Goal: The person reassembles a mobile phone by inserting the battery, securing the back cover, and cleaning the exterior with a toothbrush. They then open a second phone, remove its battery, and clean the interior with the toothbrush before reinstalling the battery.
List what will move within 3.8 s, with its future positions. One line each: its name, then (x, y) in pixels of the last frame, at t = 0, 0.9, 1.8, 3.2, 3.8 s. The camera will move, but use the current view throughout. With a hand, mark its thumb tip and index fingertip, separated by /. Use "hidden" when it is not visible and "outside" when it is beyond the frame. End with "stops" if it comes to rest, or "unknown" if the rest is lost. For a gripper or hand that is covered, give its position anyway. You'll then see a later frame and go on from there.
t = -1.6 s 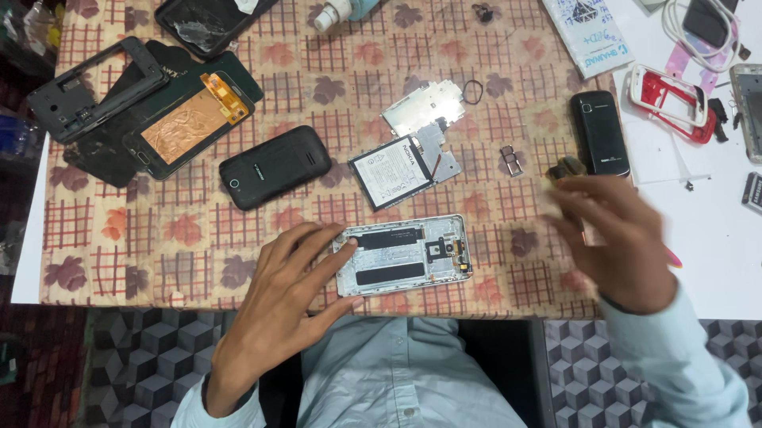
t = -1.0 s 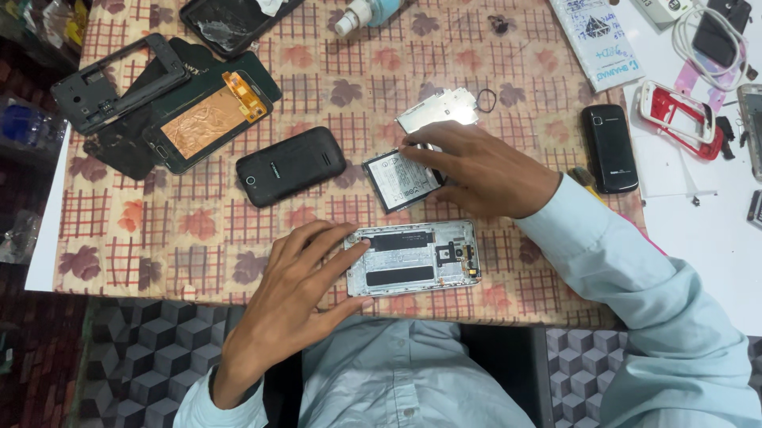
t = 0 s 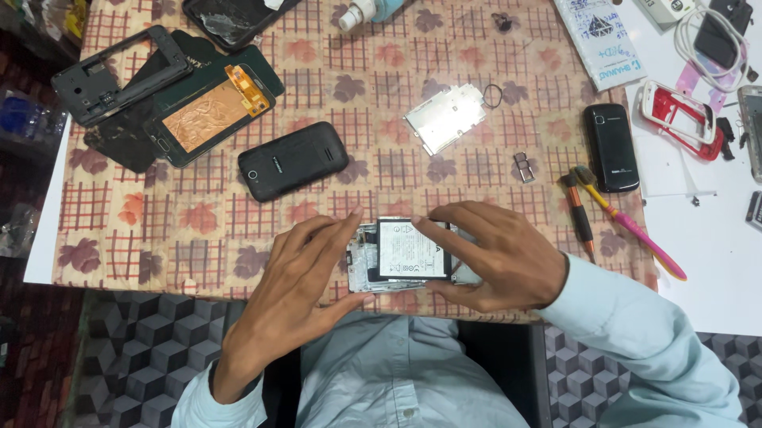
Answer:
white Nokia battery with attached metal plate: (423, 250) (409, 256) (408, 257) (407, 262) (414, 264)
left hand: (364, 303)/(356, 212) (363, 304)/(360, 225) (364, 304)/(362, 229) (366, 303)/(362, 228) (372, 304)/(378, 241)
right hand: (432, 289)/(424, 221) (426, 292)/(413, 235) (435, 289)/(422, 234) (420, 295)/(398, 232) (497, 280)/(482, 242)

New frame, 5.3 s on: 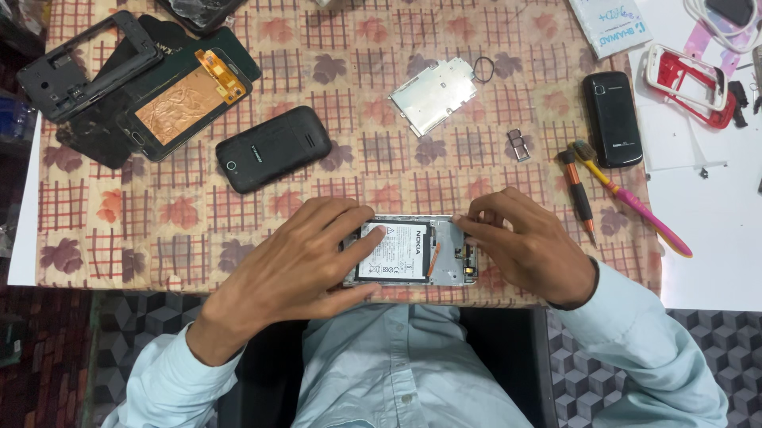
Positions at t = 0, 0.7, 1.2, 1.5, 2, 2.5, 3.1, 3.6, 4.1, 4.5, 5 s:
left hand: (370, 289)/(373, 232) (371, 281)/(377, 235) (372, 282)/(377, 238) (382, 297)/(379, 281) (378, 293)/(380, 282) (378, 291)/(387, 268) (414, 297)/(406, 254) stops
right hand: (479, 245)/(461, 223) (468, 254)/(453, 238) (433, 300)/(433, 291) (423, 300)/(430, 290) (420, 303)/(408, 285) (411, 313)/(403, 276) (434, 304)/(429, 244) (448, 295)/(448, 246) (431, 299)/(439, 254) (434, 302)/(443, 250) (428, 296)/(440, 256)

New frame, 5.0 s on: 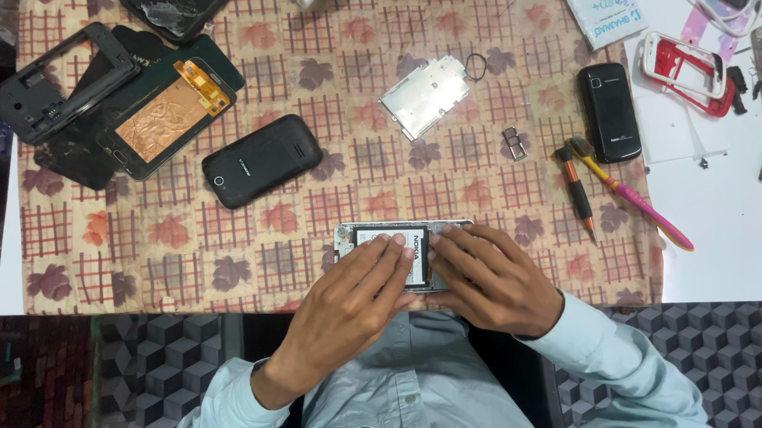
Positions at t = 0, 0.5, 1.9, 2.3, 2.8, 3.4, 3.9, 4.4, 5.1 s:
left hand: (413, 299)/(404, 253) (401, 298)/(388, 254) (404, 305)/(399, 258) (439, 317)/(441, 242) (441, 313)/(438, 241) (443, 311)/(443, 244) (441, 326)/(452, 250) (385, 307)/(382, 273) (386, 303)/(383, 265)
right hand: (426, 299)/(437, 258) (429, 305)/(423, 286) (452, 310)/(455, 275) (454, 316)/(458, 273) (463, 283)/(464, 240) (479, 265)/(461, 226) (483, 253)/(464, 224) (485, 282)/(479, 276) (456, 303)/(455, 288)

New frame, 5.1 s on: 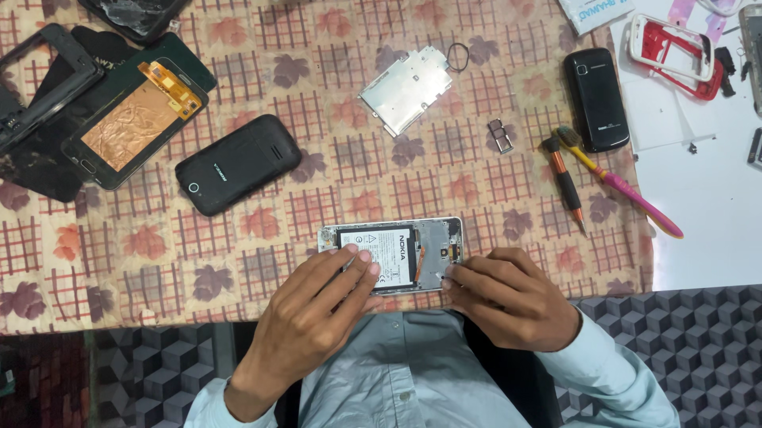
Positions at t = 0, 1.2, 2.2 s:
white Nokia battery with attached metal plate: (386, 257) (385, 259) (383, 241)
left hand: (378, 306)/(374, 268) (381, 299)/(371, 275) (373, 279)/(372, 246)
right hand: (451, 303)/(449, 289) (440, 296)/(450, 294) (444, 264)/(434, 246)

